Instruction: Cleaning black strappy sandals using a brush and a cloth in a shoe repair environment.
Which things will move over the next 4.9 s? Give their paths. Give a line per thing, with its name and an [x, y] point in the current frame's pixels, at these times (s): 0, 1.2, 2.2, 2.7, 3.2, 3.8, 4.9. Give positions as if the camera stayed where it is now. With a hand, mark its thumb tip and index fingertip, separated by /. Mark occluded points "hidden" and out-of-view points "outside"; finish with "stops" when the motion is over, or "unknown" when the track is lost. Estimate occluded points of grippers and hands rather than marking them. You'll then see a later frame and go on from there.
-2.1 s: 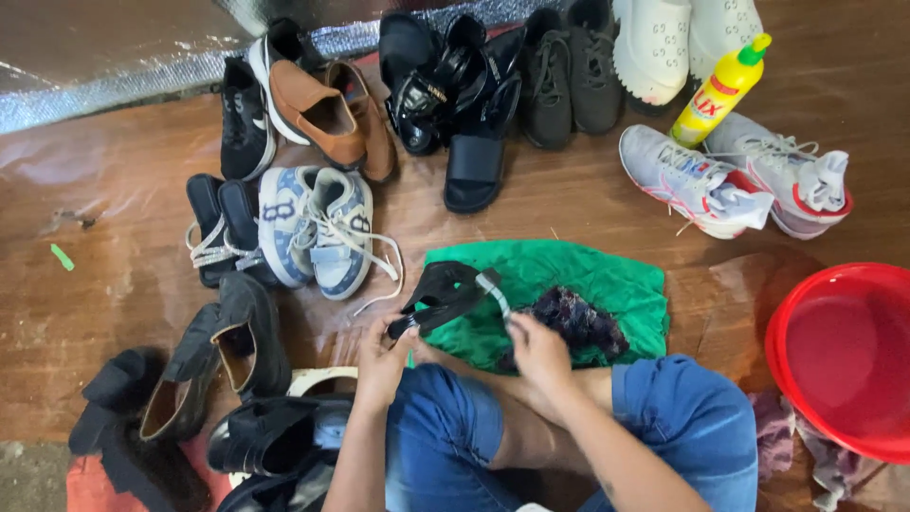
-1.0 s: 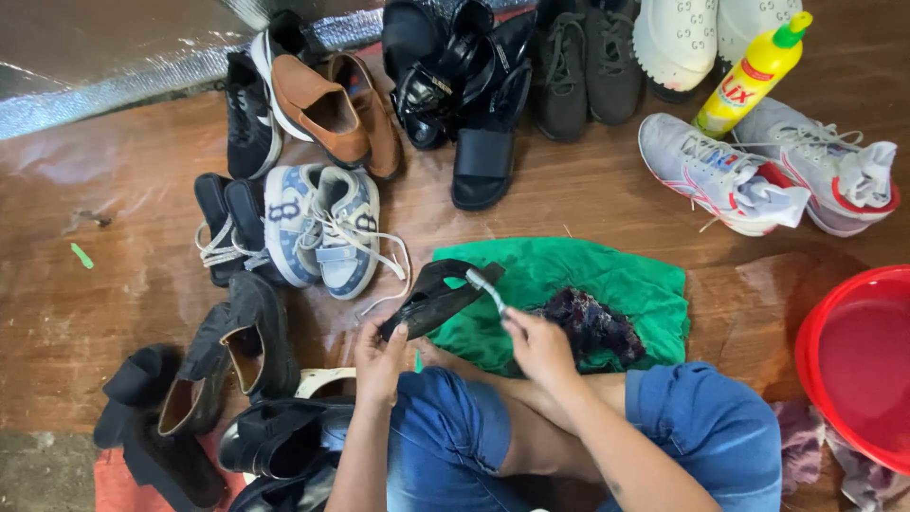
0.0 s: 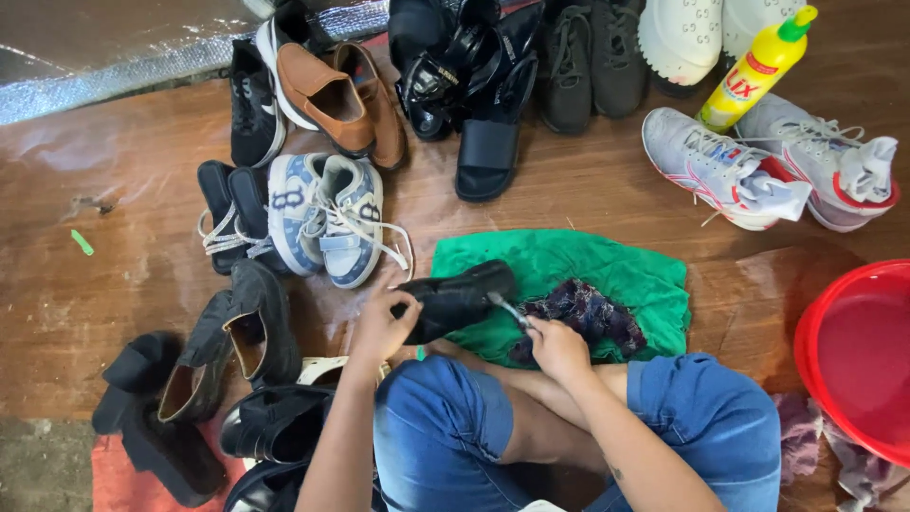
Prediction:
small toothbrush: [513, 313] [494, 296] [501, 313] [507, 313] [509, 312] [489, 299] [463, 296]
left hand: [420, 305]/[417, 298] [414, 274]/[395, 272] [449, 284]/[407, 272] stops
right hand: [530, 332]/[526, 319] [515, 310]/[518, 312] [531, 327]/[523, 315] [540, 331]/[531, 318] [538, 338]/[527, 323] [519, 318]/[508, 304] [484, 302]/[471, 293]

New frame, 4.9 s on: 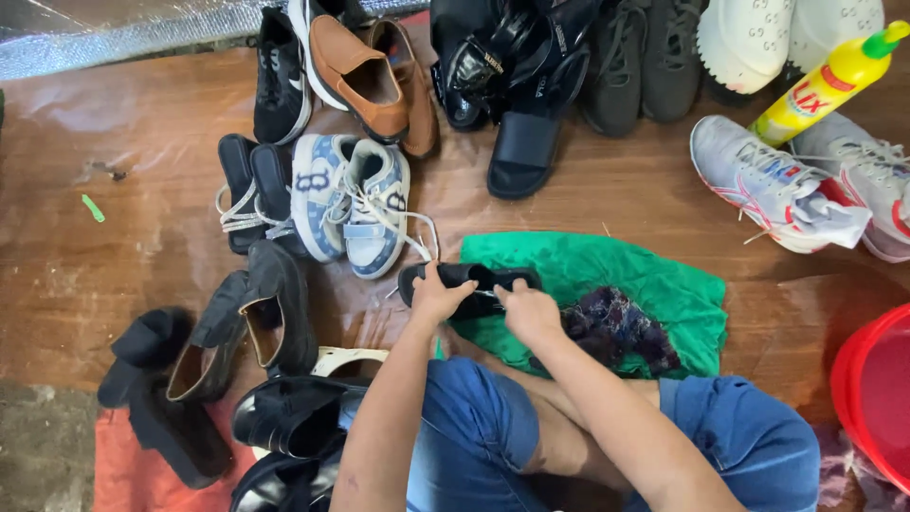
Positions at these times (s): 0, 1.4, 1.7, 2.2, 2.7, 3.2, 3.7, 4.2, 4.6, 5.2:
black strappy sandal: [469, 287] [471, 286] [472, 285] [514, 270] [565, 262] [560, 269] [531, 268] stops
small toothbrush: [491, 294] [494, 297] [543, 300] [676, 310] outside outside [635, 281] [585, 259] [587, 271] [621, 267]
left hand: [478, 284]/[438, 264] [476, 283]/[438, 262] [483, 282]/[441, 262] [517, 285]/[521, 227] [550, 320]/[507, 254] [538, 313]/[505, 269] [480, 300]/[484, 248] [473, 267]/[485, 247] [471, 280]/[485, 244] [472, 278]/[485, 243]
right hand: [513, 302]/[499, 292] [511, 309]/[502, 297] [561, 327]/[561, 321] [694, 354]/[697, 331] outside outside [661, 301]/[654, 291] [585, 271]/[590, 266] [601, 271]/[603, 270] [647, 289]/[650, 290]

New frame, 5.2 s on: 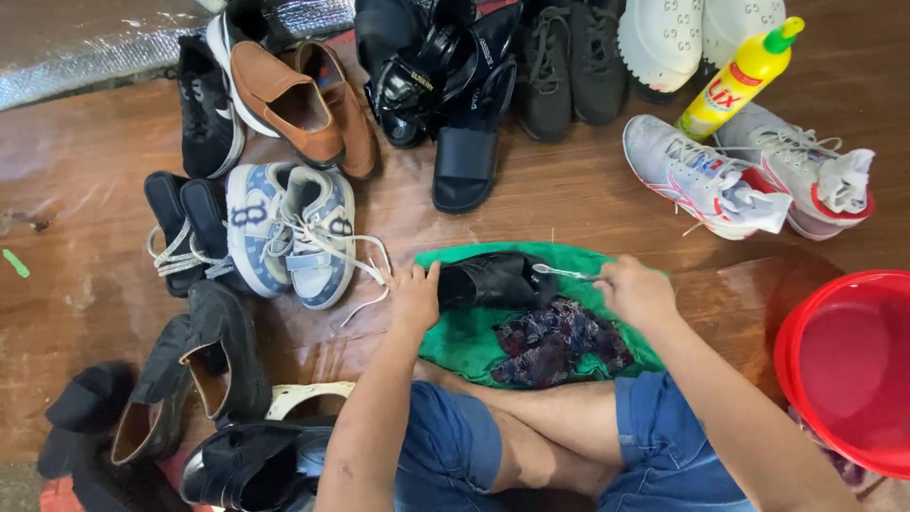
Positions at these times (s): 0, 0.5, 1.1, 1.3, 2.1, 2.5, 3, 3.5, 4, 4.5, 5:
small toothbrush: [570, 274] [588, 278] [558, 290] [555, 262] [561, 284] [556, 272] [561, 304] [576, 303] [578, 259] [684, 276] [827, 436]
left hand: [426, 300]/[436, 263] [427, 300]/[436, 263] [428, 288]/[436, 263] [428, 287]/[436, 263] [428, 298]/[435, 263] [428, 291]/[435, 262] [429, 287]/[435, 262] [432, 302]/[437, 263] [428, 296]/[437, 265] [437, 313]/[428, 259] [464, 271]/[447, 287]
right hand: [596, 294]/[599, 294] [614, 287]/[620, 289] [582, 288]/[588, 289] [580, 270]/[582, 268] [586, 300]/[592, 301] [580, 289]/[589, 288] [580, 321]/[586, 318] [599, 321]/[610, 320] [597, 279]/[608, 280] [694, 308]/[702, 301] [798, 455]/[799, 456]

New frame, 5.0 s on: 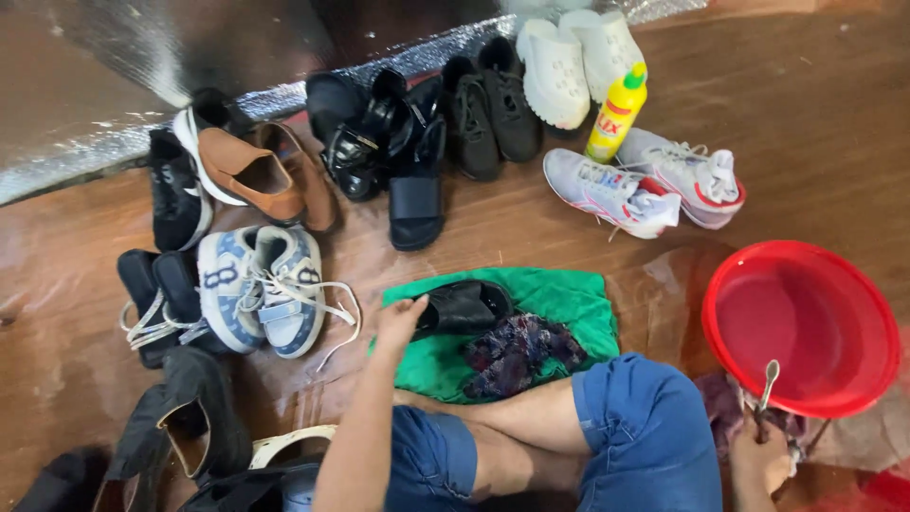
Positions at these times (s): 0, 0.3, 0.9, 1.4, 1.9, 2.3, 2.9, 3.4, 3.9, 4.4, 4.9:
black strappy sandal: [452, 309] [450, 309] [402, 277] [367, 309] [377, 304] [358, 310] [367, 308] [383, 310] [417, 302] [425, 319] [372, 321]
dark purple patterned rag: [519, 354] [519, 354] [519, 354] [512, 324] [400, 271] [417, 299] [411, 307] [497, 338] [526, 314] [505, 267] [496, 271]
left hand: [425, 297]/[412, 314] [444, 293]/[432, 302] [398, 299]/[399, 287] [357, 310]/[364, 298] [362, 310]/[388, 292] [355, 313]/[387, 293] [347, 327]/[379, 299] [339, 321]/[369, 293] [384, 316]/[400, 298] [422, 309]/[433, 302] [451, 304]/[446, 297]
right hand: [749, 419]/[752, 422] [750, 430]/[752, 431] [596, 360]/[632, 323] [530, 314]/[531, 304] [365, 342]/[354, 297] [376, 343]/[362, 311] [378, 349]/[368, 314] [529, 290]/[507, 288] [527, 286]/[516, 266] [524, 268]/[527, 279] [451, 348]/[452, 321]

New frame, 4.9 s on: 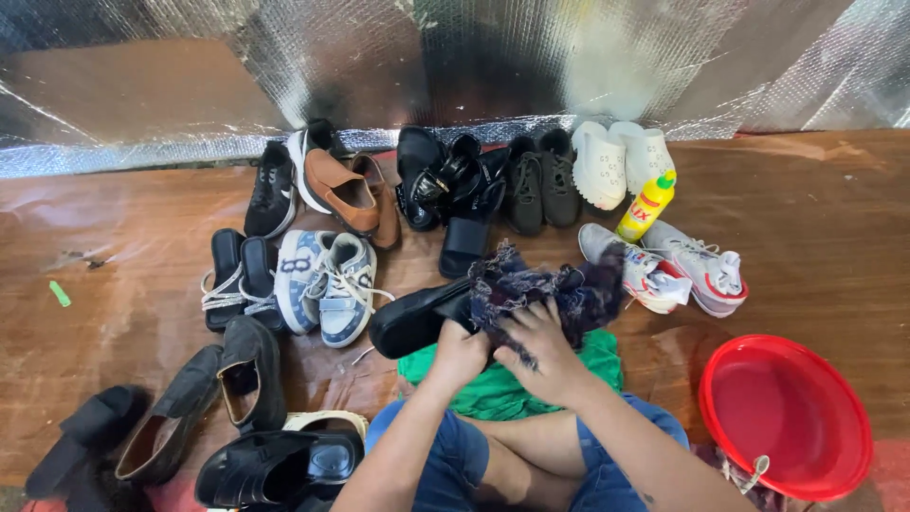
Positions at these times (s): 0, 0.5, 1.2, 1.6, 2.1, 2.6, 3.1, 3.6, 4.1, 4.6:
black strappy sandal: [441, 313] [446, 326] [444, 300] [460, 317] [462, 322] [471, 310] [444, 300] [448, 307] [451, 310] [473, 284]
dark purple patterned rag: [543, 296] [526, 291] [537, 290] [536, 387] [521, 381] [531, 367] [520, 346] [522, 353] [522, 357] [503, 308]
left hand: [505, 313]/[501, 307] [506, 331]/[510, 328] [477, 288]/[471, 286] [500, 332]/[496, 325] [496, 337]/[493, 338] [485, 316]/[474, 308] [470, 307]/[465, 298] [468, 315]/[459, 303] [461, 301]/[451, 295] [464, 305]/[465, 295]
right hand: [498, 347]/[501, 328] [509, 333]/[511, 308] [491, 341]/[524, 298] [525, 348]/[524, 334] [508, 383]/[524, 374] [534, 366]/[525, 345] [514, 361]/[516, 325] [534, 346]/[520, 341] [529, 355]/[527, 339] [477, 364]/[500, 314]

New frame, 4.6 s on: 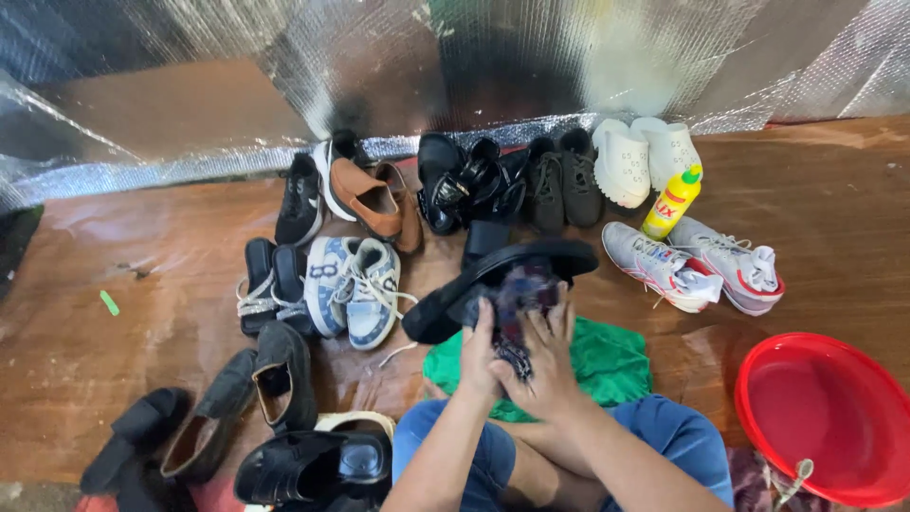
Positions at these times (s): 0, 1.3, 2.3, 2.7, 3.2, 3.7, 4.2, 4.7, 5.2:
black strappy sandal: [491, 284] [490, 286] [488, 281] [485, 283] [495, 306] [524, 317] [458, 316] [467, 306] [511, 318]
dark purple patterned rag: [520, 306] [546, 314] [518, 332] [528, 340] [545, 306] [576, 348] [572, 342] [517, 349] [569, 380]
left hand: [482, 304]/[483, 296] [454, 299]/[472, 281] [455, 301]/[471, 284] [446, 298]/[471, 279] [523, 311]/[530, 305] [454, 324]/[459, 314] [409, 290]/[456, 279] [427, 315]/[455, 289] [474, 324]/[509, 309]
right hand: [497, 362]/[518, 312] [499, 364]/[505, 317] [503, 339]/[516, 304] [508, 362]/[526, 307] [530, 332]/[528, 315] [560, 316]/[560, 309] [571, 320]/[570, 318] [475, 465]/[493, 341] [471, 432]/[479, 323]

